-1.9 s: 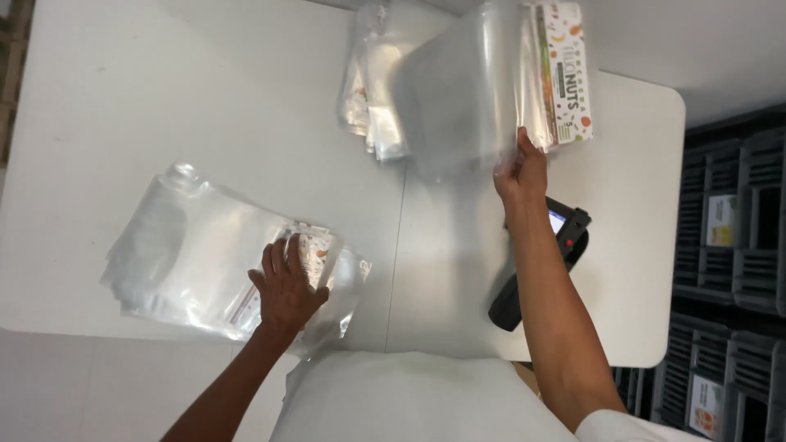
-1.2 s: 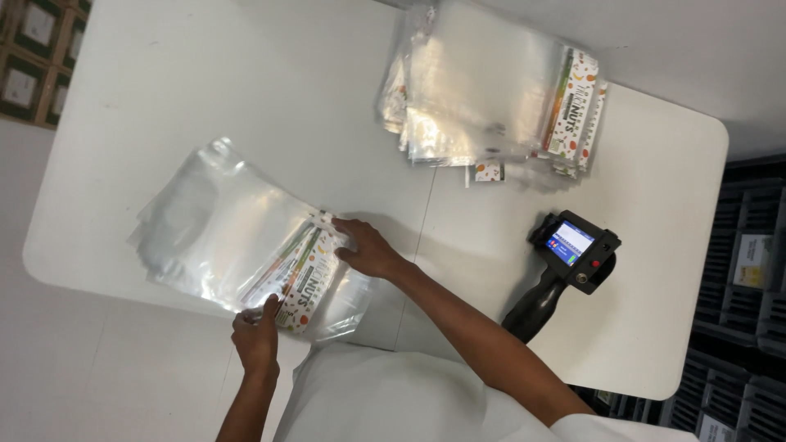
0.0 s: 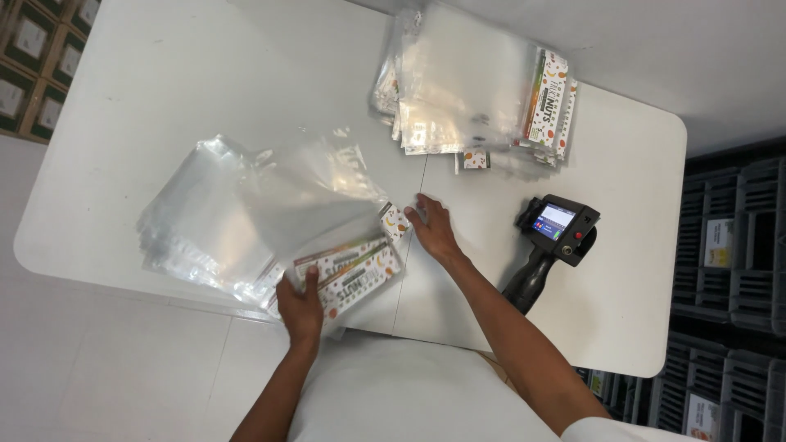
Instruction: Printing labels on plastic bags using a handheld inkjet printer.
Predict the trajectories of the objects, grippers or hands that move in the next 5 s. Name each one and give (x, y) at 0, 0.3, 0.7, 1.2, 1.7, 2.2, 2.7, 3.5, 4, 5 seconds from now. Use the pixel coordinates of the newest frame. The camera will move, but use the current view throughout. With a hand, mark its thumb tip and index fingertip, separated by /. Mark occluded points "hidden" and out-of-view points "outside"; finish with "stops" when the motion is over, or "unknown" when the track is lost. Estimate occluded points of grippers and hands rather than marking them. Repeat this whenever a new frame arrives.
black handheld inkjet printer: (550, 246) (550, 246) (550, 246) (550, 246) (550, 246) (550, 246) (558, 248) (555, 290) (487, 259) (524, 265)
thin stack of clear labelled bags: (325, 227) (328, 204) (397, 236) (417, 275) (436, 286) (460, 278) (500, 287) (474, 282) (470, 276) (470, 276)
clear bag with fruit label: hidden hidden hidden hidden hidden hidden hidden hidden (473, 277) (401, 155)
left hand: (315, 265)/(298, 269) (325, 244)/(300, 252) (345, 254)/(380, 242) (338, 284)/(319, 216) (370, 291)/(372, 244) (403, 256)/(408, 243) (428, 277)/(444, 273) (441, 240)/(425, 226) (445, 238)/(425, 223) (320, 127)/(326, 129)
right hand: (408, 203)/(420, 197) (403, 220)/(405, 216) (430, 246)/(472, 185) (474, 309)/(488, 279) (515, 330)/(519, 296) (547, 310)/(553, 299) (547, 259)/(545, 263) (537, 294)/(543, 299) (475, 265)/(483, 278) (515, 272)/(513, 279)

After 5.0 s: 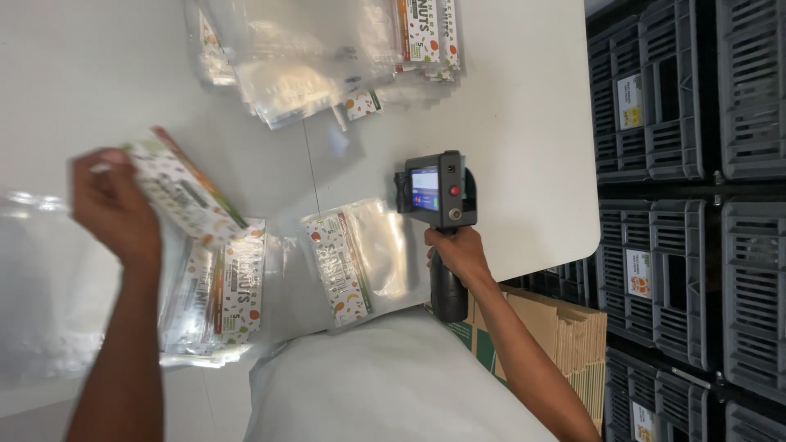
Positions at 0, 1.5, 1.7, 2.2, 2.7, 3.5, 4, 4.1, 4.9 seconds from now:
black handheld inkjet printer: (442, 219) (398, 223) (418, 218) (427, 219) (415, 220) (399, 226) (438, 212) (439, 213) (431, 214)
clear bag with fruit label: (246, 153) (215, 144) (215, 144) hidden hidden hidden hidden hidden hidden
clear bag with fruit label: hidden (389, 254) (389, 254) (238, 158) (214, 158) hidden hidden hidden hidden
clear bag with fruit label: hidden hidden hidden (387, 255) (387, 253) (194, 168) (194, 168) (194, 168) hidden
clear bag with fruit label: hidden hidden hidden hidden hidden (388, 253) (385, 250) (335, 216) (192, 160)
left hand: (110, 159)/(120, 158) (336, 249)/(313, 207) (330, 246)/(316, 222) (152, 182)/(124, 166) (333, 249)/(315, 218) (264, 199)/(221, 164) (322, 223)/(314, 212) (277, 208)/(266, 192) (330, 235)/(318, 214)
right hand: (428, 241)/(430, 247) (381, 248)/(396, 256) (402, 239)/(417, 243) (410, 239)/(424, 243) (394, 242)/(415, 242) (385, 249)/(398, 253) (418, 234)/(427, 238) stops

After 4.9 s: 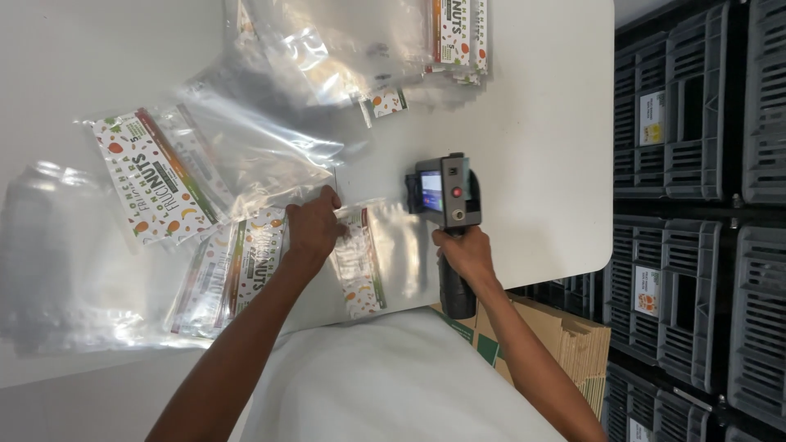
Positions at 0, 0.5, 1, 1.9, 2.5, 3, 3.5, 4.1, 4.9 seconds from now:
black handheld inkjet printer: (448, 217) (419, 226) (449, 217) (437, 218) (418, 226) (448, 219) (410, 224) (483, 200) (530, 178)
clear bag with fruit label: (403, 254) (238, 144) (208, 149) hidden hidden hidden hidden hidden hidden
clear bag with fruit label: hidden (402, 254) (403, 253) (224, 157) hidden hidden hidden hidden hidden
clear bag with fruit label: hidden hidden hidden (404, 253) (241, 147) (223, 158) hidden hidden hidden
clear bag with fruit label: hidden hidden hidden hidden (399, 254) (402, 251) (236, 161) (230, 169) (230, 169)
clear bag with fruit label: hidden hidden hidden hidden hidden hidden (395, 252) (395, 251) (413, 258)
left hand: (344, 231)/(335, 209) (212, 155)/(113, 119) (348, 232)/(340, 208) (348, 240)/(333, 209) (220, 166)/(120, 127) (346, 230)/(337, 217) (156, 139)/(90, 95) (349, 264)/(301, 232) (350, 263)/(316, 243)
right hand: (430, 238)/(442, 242) (411, 250)/(415, 252) (430, 237)/(443, 244) (420, 239)/(435, 245) (410, 249)/(414, 253) (430, 240)/(440, 245) (395, 247)/(408, 250) (463, 220)/(472, 220) (531, 208)/(572, 208)

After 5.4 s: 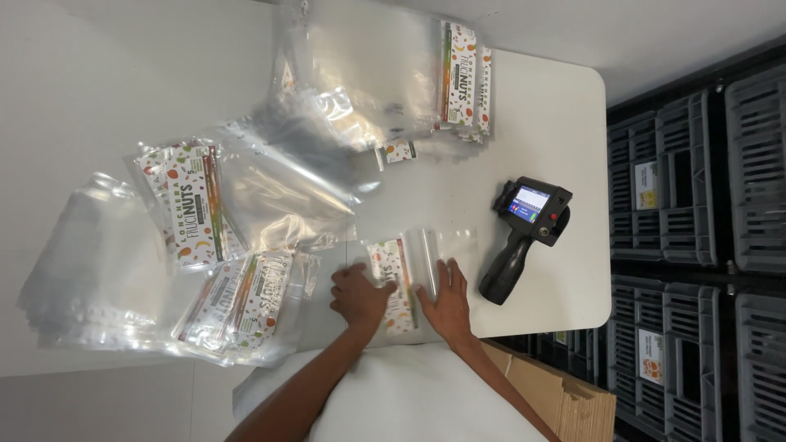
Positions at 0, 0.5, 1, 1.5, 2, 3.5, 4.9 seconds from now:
thin stack of clear labelled bags: (255, 190) (255, 190) (253, 184) (305, 176) (380, 263) (364, 64) (364, 64)
thick stack of clear labelled bags: (157, 282) (157, 282) (157, 282) (157, 282) (157, 282) (157, 282) (349, 288)
clear bag with fruit label: (418, 280) (407, 253) (243, 183) hidden hidden hidden hidden
left hand: (395, 286)/(363, 268) (391, 268)/(374, 249) (182, 180)/(117, 183) (254, 175)/(229, 165) (310, 307)/(306, 250) (186, 249)/(130, 267) (325, 261)/(328, 231)
right hand: (420, 286)/(440, 263) (438, 267)/(432, 260) (342, 177)/(374, 165) (365, 203)/(375, 194) (446, 294)/(443, 250) (329, 210)/(331, 189) (439, 282)/(434, 288)

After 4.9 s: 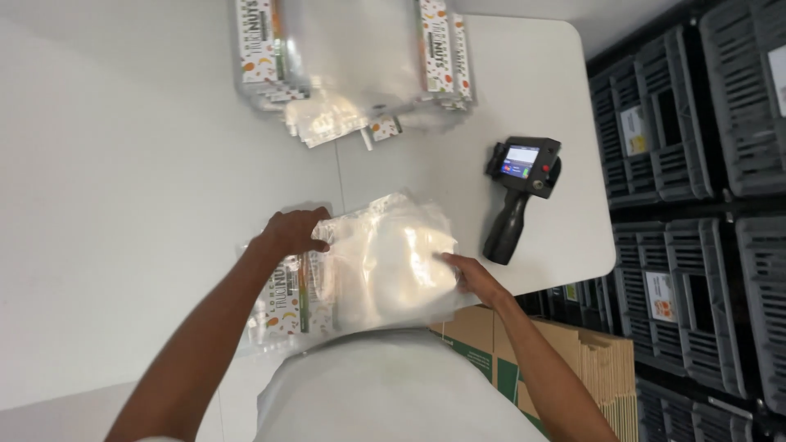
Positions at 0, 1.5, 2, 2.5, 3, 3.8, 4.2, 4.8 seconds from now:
black handheld inkjet printer: (519, 184) (519, 184) (519, 184) (519, 184) (536, 186) (519, 225) (464, 229) (444, 219)
thick stack of clear labelled bags: (356, 270) (411, 264) (411, 265) (406, 272) (408, 265) (406, 253) (419, 237) (419, 237)
clear bag with fruit label: hidden hidden hidden hidden (408, 265) (406, 257) (422, 250) (422, 250)
left hand: (328, 247)/(326, 219) (355, 294)/(339, 232) (371, 266)/(345, 250) (360, 226)/(339, 208) (366, 242)/(354, 222) (371, 228)/(361, 219) (392, 224)/(367, 216) (395, 222)/(368, 212)
right hand: (443, 251)/(440, 259) (486, 295)/(469, 253) (471, 261)/(486, 239) (510, 211)/(544, 203) (512, 197)/(516, 199) (501, 236)/(503, 231) (450, 237)/(461, 249) (428, 229)/(440, 240)

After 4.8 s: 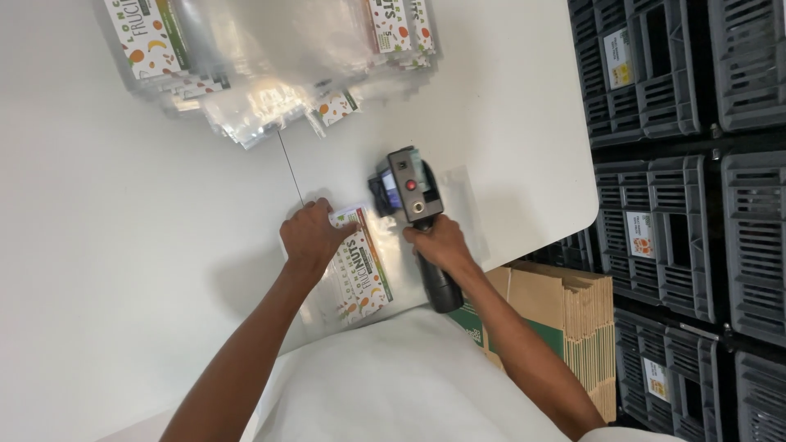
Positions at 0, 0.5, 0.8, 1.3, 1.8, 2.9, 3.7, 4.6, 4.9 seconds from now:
black handheld inkjet printer: (415, 211) (477, 209) (468, 218) (473, 223) (449, 233) (457, 217) (405, 233) (406, 238) (426, 231)
clear bag with fruit label: (395, 249) (390, 248) (372, 243) (397, 258) (198, 200) (161, 203) stops
clear bag with fruit label: hidden hidden hidden hidden (395, 263) (393, 245) (218, 189) stops
left hand: (360, 226)/(328, 217) (342, 237)/(326, 222) (295, 208)/(296, 201) (335, 225)/(333, 223) (40, 208)/(45, 215) (333, 220)/(328, 209) (339, 249)/(325, 219) (338, 253)/(316, 211) (338, 253)/(327, 226)
right hand: (399, 237)/(414, 242) (454, 232)/(462, 236) (445, 242)/(454, 247) (451, 246)/(457, 249) (439, 258)/(440, 261) (439, 241)/(447, 243) (393, 255)/(404, 261) (392, 261)/(404, 265) (409, 252)/(421, 258)

